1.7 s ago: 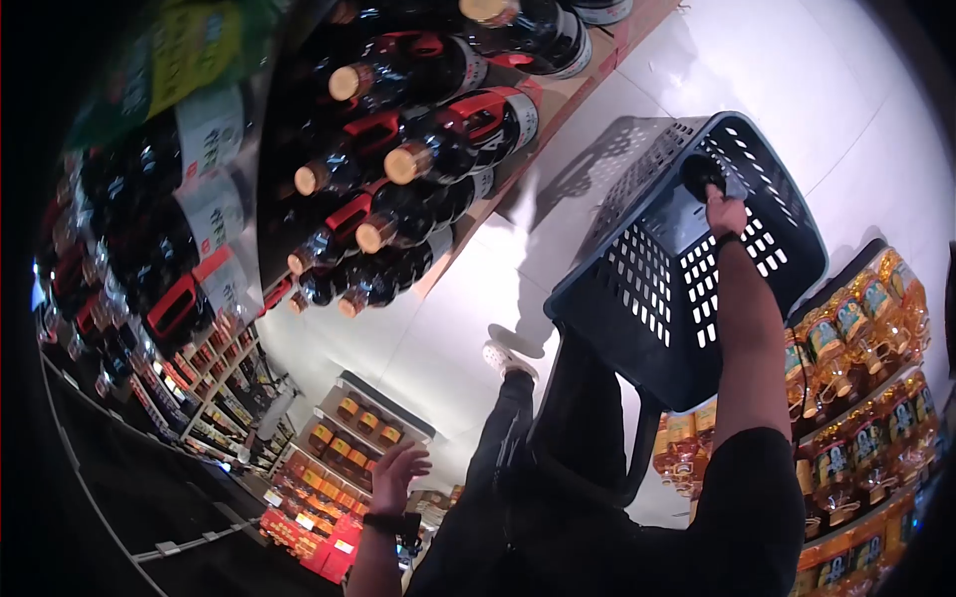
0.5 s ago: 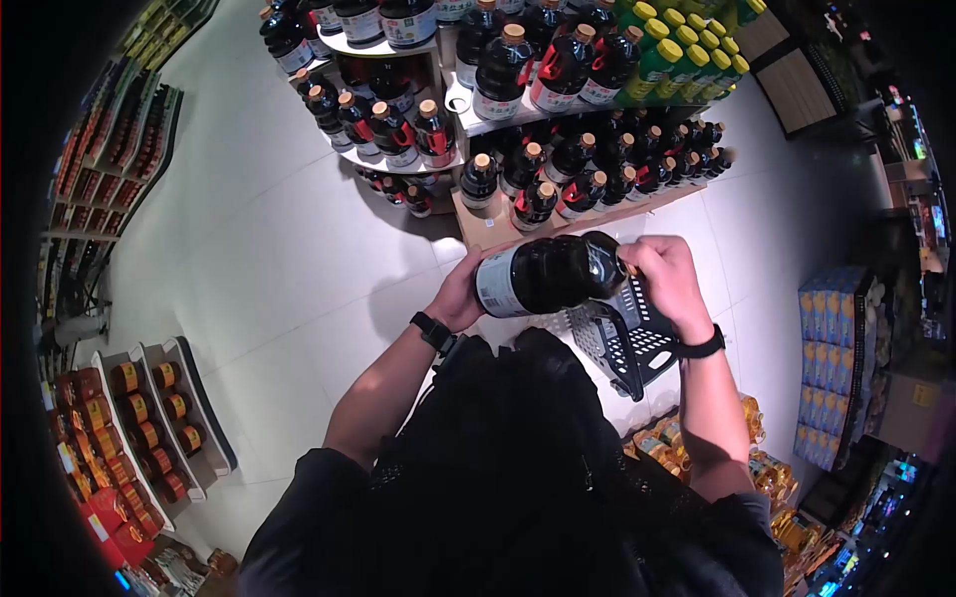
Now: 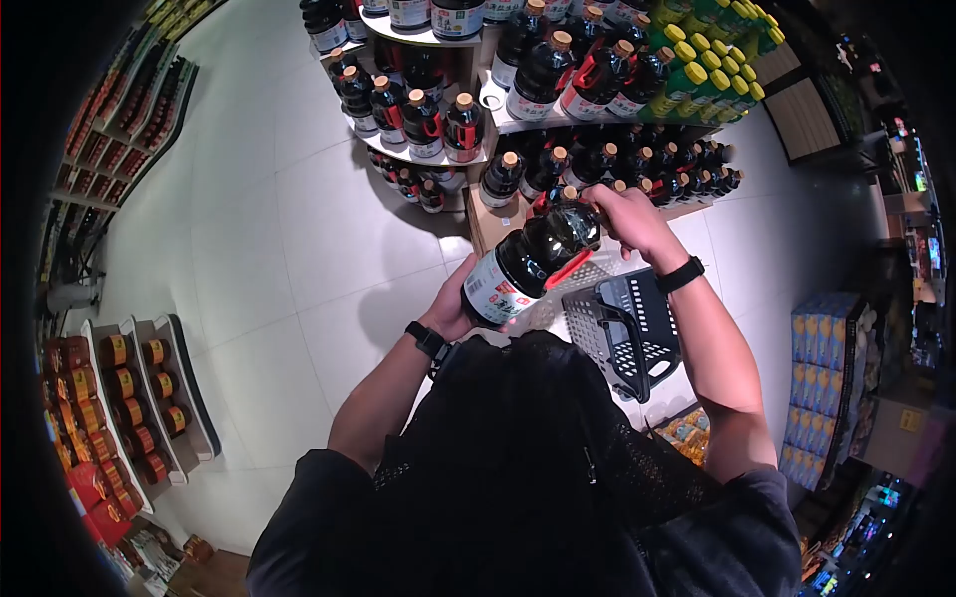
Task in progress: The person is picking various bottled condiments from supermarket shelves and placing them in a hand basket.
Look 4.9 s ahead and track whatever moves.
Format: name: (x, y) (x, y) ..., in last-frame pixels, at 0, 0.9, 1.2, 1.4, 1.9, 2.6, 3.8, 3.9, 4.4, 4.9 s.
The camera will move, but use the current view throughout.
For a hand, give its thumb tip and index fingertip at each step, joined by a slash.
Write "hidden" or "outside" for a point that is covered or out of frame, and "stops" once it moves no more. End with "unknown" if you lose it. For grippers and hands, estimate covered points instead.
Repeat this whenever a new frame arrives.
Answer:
large soy sauce jug with white label: (530, 261) (508, 241) (511, 220) (508, 221) (504, 219) (508, 220) stops
left hand: (471, 253)/(512, 264) (404, 296)/(411, 299) (381, 388)/(386, 389) (400, 417)/(406, 419) (403, 409)/(409, 409) (395, 376)/(401, 377) (476, 282)/(464, 256) (506, 248)/(494, 213) (523, 212)/(520, 194) (528, 209)/(523, 191)
right hand: (592, 191)/(599, 223) (513, 221)/(539, 229) (511, 205)/(534, 206) (507, 204)/(529, 204) (503, 206)/(526, 206) (546, 219)/(568, 231) (631, 367)/(634, 369) stops

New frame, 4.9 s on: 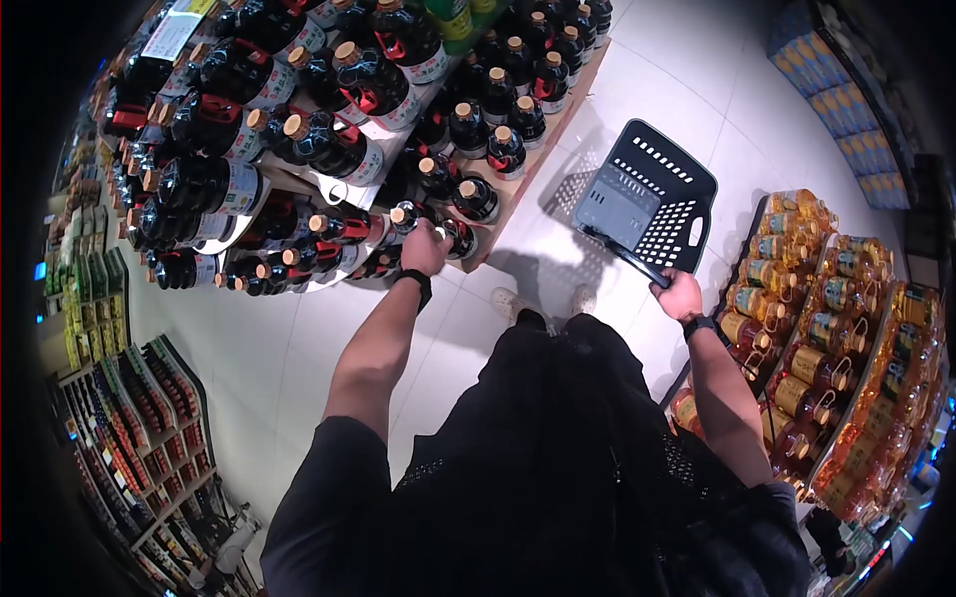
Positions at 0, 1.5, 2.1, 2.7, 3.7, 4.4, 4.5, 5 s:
dark plastic shopping basket: (647, 201) (654, 228) (625, 272) (585, 328) (472, 373) (414, 385) (411, 384) (353, 398)
left hand: (449, 241)/(431, 229) (541, 480)/(539, 478) (487, 497)/(488, 491) (444, 525)/(448, 520) (298, 465)/(303, 462) (237, 402)/(242, 401) (233, 398)/(238, 397) (238, 408)/(240, 407)
right hand: (656, 286)/(661, 285) (661, 293)/(669, 290) (641, 338)/(651, 332) (580, 375)/(590, 379) (435, 429)/(439, 434) (383, 438)/(388, 442) (380, 437)/(386, 439) (320, 435)/(333, 435)

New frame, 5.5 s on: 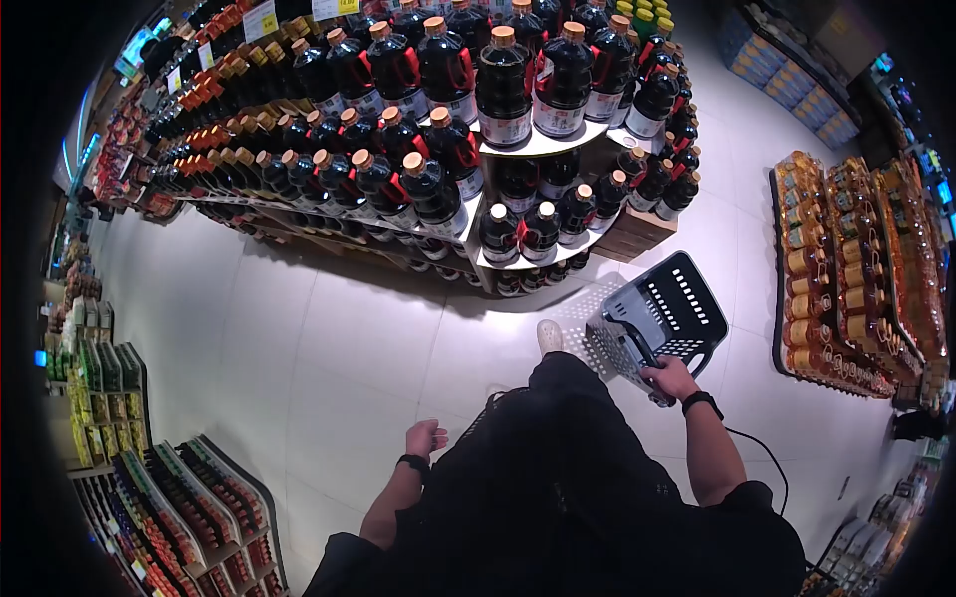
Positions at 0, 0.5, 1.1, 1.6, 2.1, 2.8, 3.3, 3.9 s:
large soy sauce jug with blue-white label: (505, 90) (505, 90) (505, 90) (505, 90) (502, 84) (495, 84) (514, 93) (509, 250)
left hand: (436, 422)/(439, 422) (442, 375)/(444, 377) (480, 327)/(481, 330) (462, 409)/(460, 407) (464, 408)/(464, 409) (466, 427)/(463, 427) (454, 338)/(452, 333) (498, 358)/(471, 263)
right hand: (644, 373)/(653, 377) (631, 330)/(643, 336) (643, 285)/(649, 289) (597, 244)/(600, 242) (508, 102)/(537, 65) (485, 78)/(505, 66) (510, 80)/(527, 61) (541, 182)/(527, 177)

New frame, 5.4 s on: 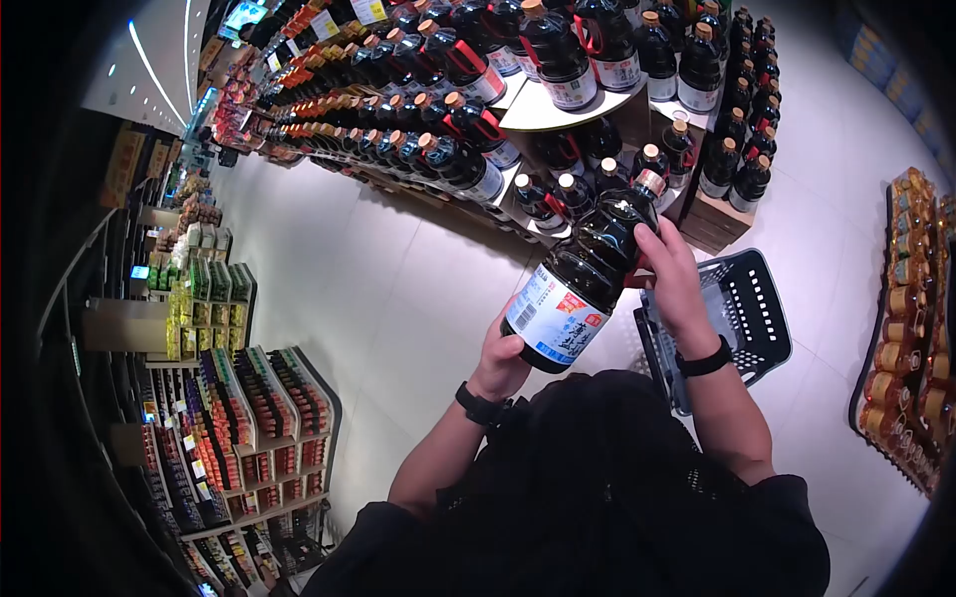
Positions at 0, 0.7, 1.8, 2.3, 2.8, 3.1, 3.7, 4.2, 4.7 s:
dark plastic shopping basket: (720, 321) (720, 321) (720, 321) (720, 321) (720, 321) (720, 321) (720, 321) (713, 331) (699, 340)
large soy sauce jug with blue-white label: (583, 279) (659, 334) (711, 347) (694, 347) (696, 345) (697, 342) hidden hidden hidden
left hand: (517, 338)/(546, 291) (605, 334)/(627, 318) (669, 344)/(676, 342) (668, 345)/(679, 337) (672, 341)/(680, 336) (673, 346)/(672, 343) (565, 370)/(562, 353) (482, 449)/(487, 448) (439, 437)/(445, 435)
right hand: (641, 226)/(626, 220) (730, 287)/(704, 288) (707, 356)/(715, 337) (695, 370)/(692, 347) (691, 365)/(694, 342) (687, 363)/(689, 358) (672, 339)/(670, 345) (640, 359)/(649, 365) (647, 358)/(650, 368)

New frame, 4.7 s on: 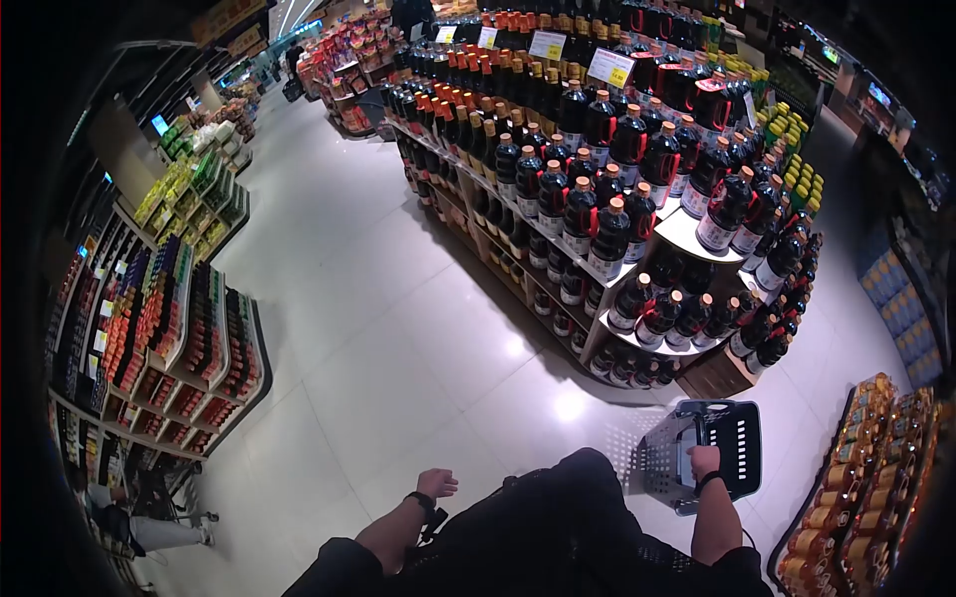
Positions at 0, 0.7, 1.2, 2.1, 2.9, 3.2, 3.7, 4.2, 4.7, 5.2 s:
dark plastic shopping basket: (713, 452) (679, 452) (651, 448) (584, 426) (558, 410) (556, 407) (554, 411) (544, 392) (520, 356) (501, 331)
left hand: (449, 472)/(452, 473) (419, 444)/(422, 447) (417, 354)/(420, 359) (378, 317)/(381, 323) (362, 325)/(363, 329) (368, 300)/(367, 301) (390, 252)/(393, 258) (396, 230)/(397, 236) (360, 232)/(362, 237) (345, 241)/(347, 246)
right hand: (689, 450)/(691, 458) (644, 445)/(644, 453) (606, 431)/(608, 435) (526, 378)/(524, 386) (499, 349)/(492, 356) (508, 338)/(501, 342) (509, 340)/(508, 342) (502, 315)/(496, 316) (471, 280)/(468, 282) (452, 253)/(446, 256)

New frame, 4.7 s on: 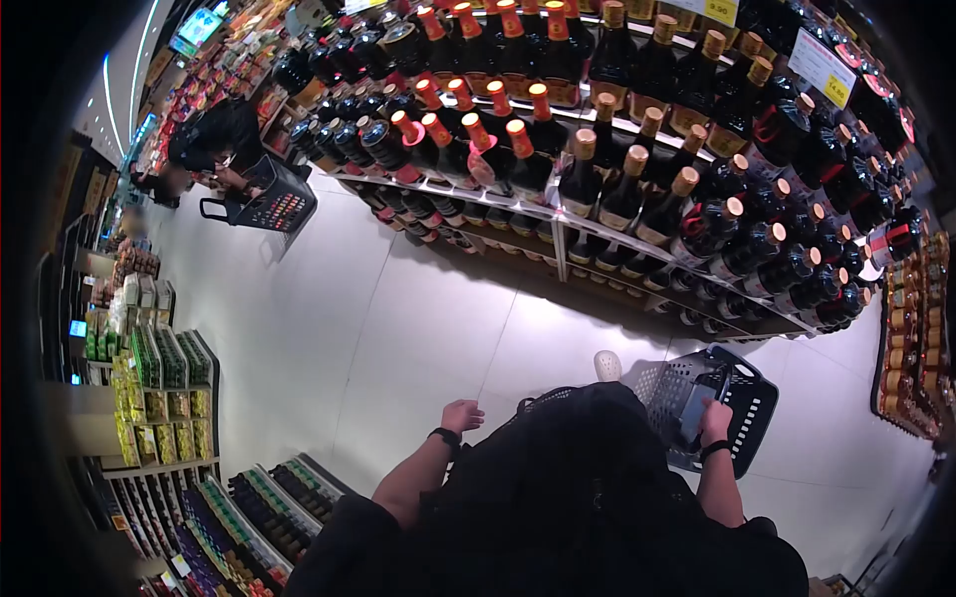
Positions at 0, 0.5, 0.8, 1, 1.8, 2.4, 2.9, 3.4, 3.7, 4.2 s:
dark plastic shopping basket: (727, 407) (706, 398) stops
slim sauce bottle with yellow label: (580, 176) (580, 176) (580, 176) (580, 176) (587, 180) (583, 175) (556, 179) (519, 247) (504, 282) (493, 348)
left hand: (474, 404)/(478, 404) (454, 423)/(456, 421) (458, 398)/(461, 398) (467, 361)/(472, 361) (599, 167)/(590, 132) (603, 131)/(599, 135) (506, 81)/(520, 110) (451, 148)/(465, 169) (428, 187)/(437, 212) (402, 269)/(406, 294)
right hand: (708, 402)/(700, 402) (671, 385)/(668, 393) (668, 387)/(668, 396) (670, 388)/(668, 397) (675, 383)/(675, 394) (716, 364)/(720, 366) (654, 257)/(642, 241) (604, 244)/(558, 280) (588, 283)/(533, 333) (567, 366)/(511, 406)

